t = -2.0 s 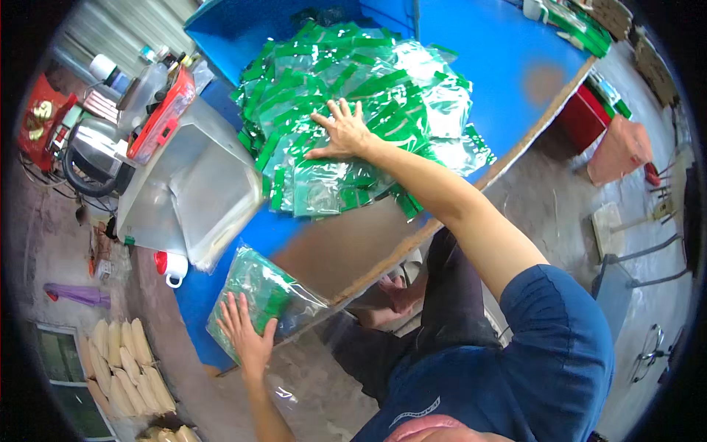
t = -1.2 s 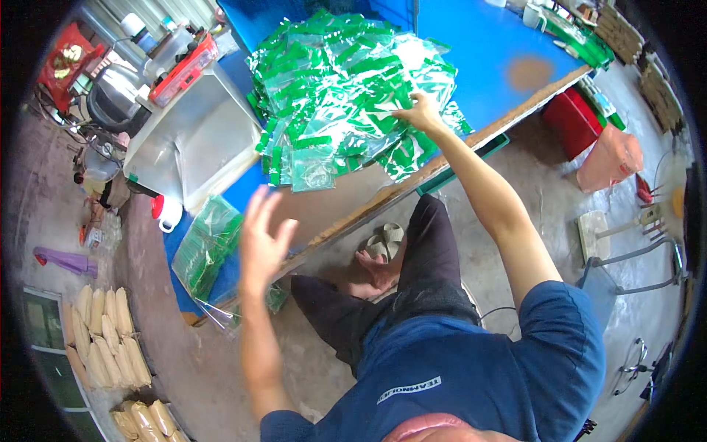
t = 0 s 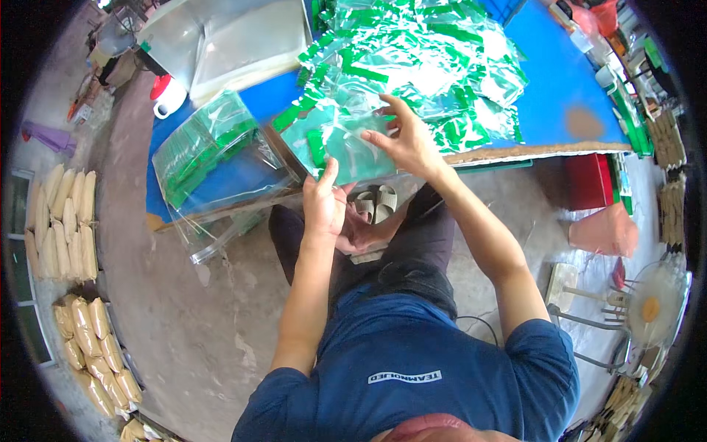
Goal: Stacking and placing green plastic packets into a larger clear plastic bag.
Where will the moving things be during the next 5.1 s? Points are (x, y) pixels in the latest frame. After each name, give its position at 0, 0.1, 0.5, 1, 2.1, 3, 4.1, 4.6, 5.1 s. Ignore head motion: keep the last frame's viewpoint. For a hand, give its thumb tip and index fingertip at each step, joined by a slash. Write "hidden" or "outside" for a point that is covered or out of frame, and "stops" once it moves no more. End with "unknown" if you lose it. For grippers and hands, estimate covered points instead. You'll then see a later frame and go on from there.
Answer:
stack of green and clear packets: (345, 149) (352, 151) (327, 157) (315, 179) (310, 185) (309, 213) (326, 197) (320, 191) (320, 160)
left hand: (327, 157)/(333, 143) (323, 157)/(332, 145) (320, 176)/(321, 165) (325, 200)/(314, 187) (320, 205)/(319, 192) (318, 237)/(311, 212) (317, 223)/(322, 201) (329, 216)/(323, 195) (338, 184)/(324, 159)
right hand: (366, 135)/(378, 104) (369, 136)/(377, 107) (408, 124)/(412, 130) (343, 141)/(354, 120) (355, 155)/(346, 134) (363, 186)/(354, 158) (377, 196)/(359, 176) (441, 151)/(435, 134) (352, 160)/(373, 106)

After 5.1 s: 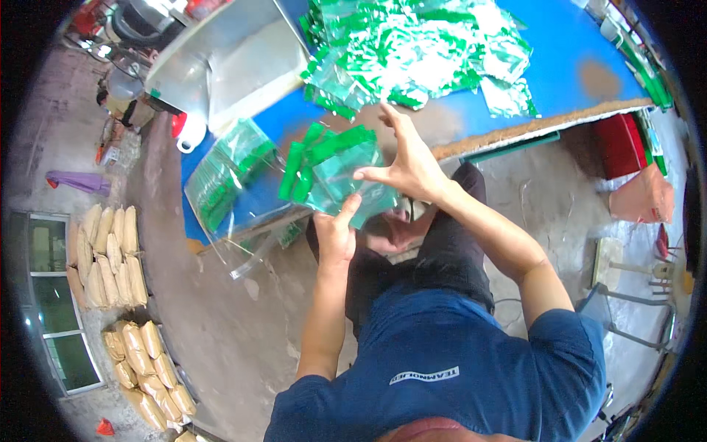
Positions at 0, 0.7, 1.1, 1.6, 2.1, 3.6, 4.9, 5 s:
stack of green and clear packets: (335, 171) (347, 137) (330, 159) (339, 201) (342, 204) (330, 228) (353, 198) (355, 198)
left hand: (356, 192)/(341, 170) (358, 161)/(332, 132) (345, 180)/(334, 160) (341, 224)/(344, 206) (349, 236)/(346, 212) (338, 260)/(338, 222) (353, 222)/(360, 199) (356, 221)/(361, 200)
right hand: (363, 167)/(374, 111) (366, 165)/(368, 124) (381, 94)/(390, 62) (389, 116)/(400, 76) (389, 179)/(385, 132) (371, 182)/(370, 159) (391, 160)/(378, 143) (397, 124)/(402, 98)

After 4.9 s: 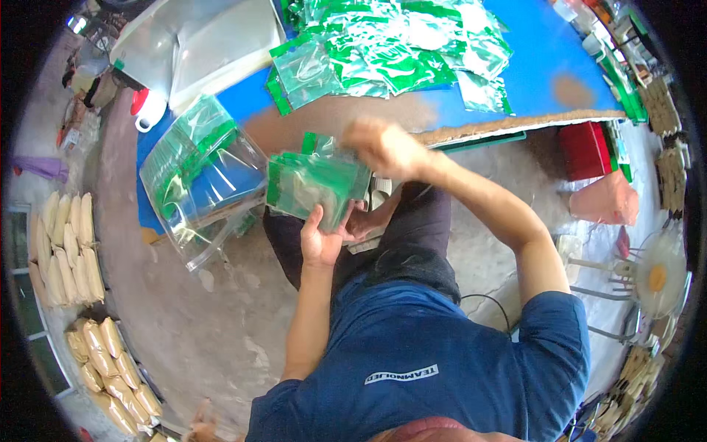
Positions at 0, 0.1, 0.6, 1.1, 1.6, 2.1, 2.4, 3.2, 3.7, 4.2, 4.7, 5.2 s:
stack of green and clear packets: (316, 185) (318, 185) (318, 180) (312, 186) (320, 179) (309, 187) (311, 196) (290, 199) (296, 214) (303, 191) (294, 193) (280, 174)
left hand: (316, 209)/(322, 186) (319, 209)/(324, 186) (313, 217)/(320, 193) (314, 217)/(320, 194) (315, 224)/(327, 195) (303, 228)/(314, 200) (303, 229)/(314, 202) (300, 228)/(302, 204) (297, 251)/(295, 214) (305, 224)/(313, 196) (294, 228)/(301, 198) (309, 204)/(295, 176)
right hand: (358, 146)/(346, 128) (367, 110)/(374, 85) (348, 129)/(348, 124) (341, 126)/(343, 94) (364, 144)/(356, 155) (355, 184)/(338, 163) (359, 152)/(360, 111) (309, 133)/(299, 111) (333, 146)/(320, 119) (322, 118)/(314, 99) (319, 104)/(318, 83) (316, 198)/(316, 109)

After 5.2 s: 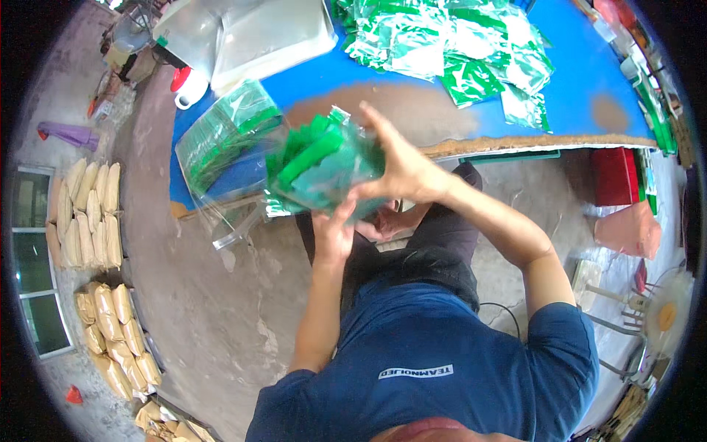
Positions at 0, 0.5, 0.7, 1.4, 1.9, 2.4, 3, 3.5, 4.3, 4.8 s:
large clear plastic bag of green packets: (230, 148) (230, 148) (230, 148) (230, 148) (230, 148) (230, 148) (230, 148) (229, 136) (278, 137) (277, 147)
stack of green and clear packets: (321, 164) (364, 110) (364, 108) (369, 104) (366, 143) (390, 178) (386, 103) (335, 150) (293, 109) (273, 118)
left hand: (347, 197)/(335, 168) (376, 143)/(333, 83) (373, 134)/(327, 79) (379, 140)/(347, 86) (364, 189)/(357, 137) (349, 181)/(357, 140) (277, 180)/(259, 144) (236, 167)/(230, 159) (317, 126)/(308, 117) (220, 136)/(231, 124)
right hand: (355, 192)/(364, 103) (374, 146)/(383, 81) (373, 143)/(385, 75) (379, 143)/(380, 90) (399, 131)/(362, 179) (406, 191)/(414, 125) (389, 133)/(417, 78) (352, 161)/(349, 111) (289, 108)/(270, 125) (274, 120)/(321, 105)

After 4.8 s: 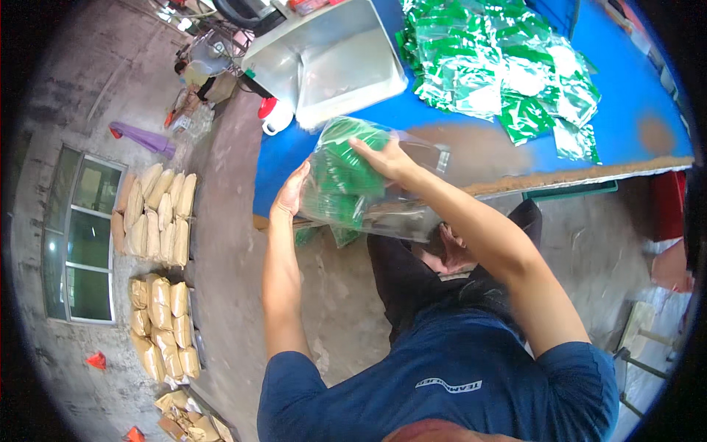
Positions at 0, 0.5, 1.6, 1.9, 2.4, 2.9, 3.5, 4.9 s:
large clear plastic bag of green packets: (356, 177) (381, 170) (394, 180) (397, 171) (391, 166) (391, 168) (392, 168) (408, 165)
stack of green and clear packets: (353, 151) (372, 140) (392, 142) (415, 133) (414, 128) (415, 127) (411, 132) (435, 133)
left hand: (306, 163)/(315, 154) (315, 153)/(336, 143) (359, 188)/(346, 140) (353, 164)/(333, 118) (372, 253)/(351, 243) (366, 262)/(359, 259) (338, 150)/(313, 145) (346, 181)/(345, 159)
right hand: (354, 153)/(395, 142) (379, 169)/(405, 142) (406, 188)/(400, 175) (395, 218)/(385, 205) (373, 218)/(359, 205) (383, 260)/(381, 251) (382, 254)/(378, 245) (493, 193)/(482, 180)

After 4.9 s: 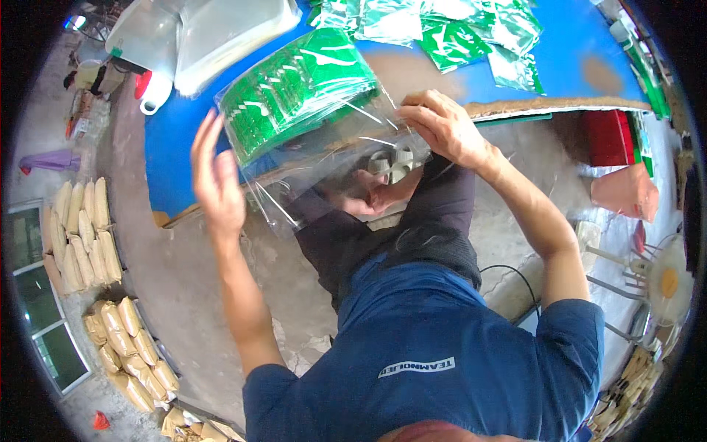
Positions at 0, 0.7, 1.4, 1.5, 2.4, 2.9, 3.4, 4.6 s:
large clear plastic bag of green packets: (307, 110) (298, 114) (261, 79) (274, 90) (298, 141) (293, 143) (311, 163) hidden
stack of green and clear packets: (337, 66) (325, 69) (318, 56) (329, 68) (342, 116) (342, 116) (343, 134) hidden
left hand: (233, 150)/(227, 122) (266, 198)/(266, 190) (135, 111)/(144, 105) (160, 118)/(170, 114) (218, 187)/(232, 200) (241, 141)/(196, 142) (249, 195)/(264, 175) (287, 212)/(303, 207)
right hand: (418, 128)/(403, 114) (409, 121)/(399, 115) outside outside (371, 96)/(385, 116) (286, 106)/(307, 63) (328, 97)/(349, 73) (354, 42)/(362, 6)

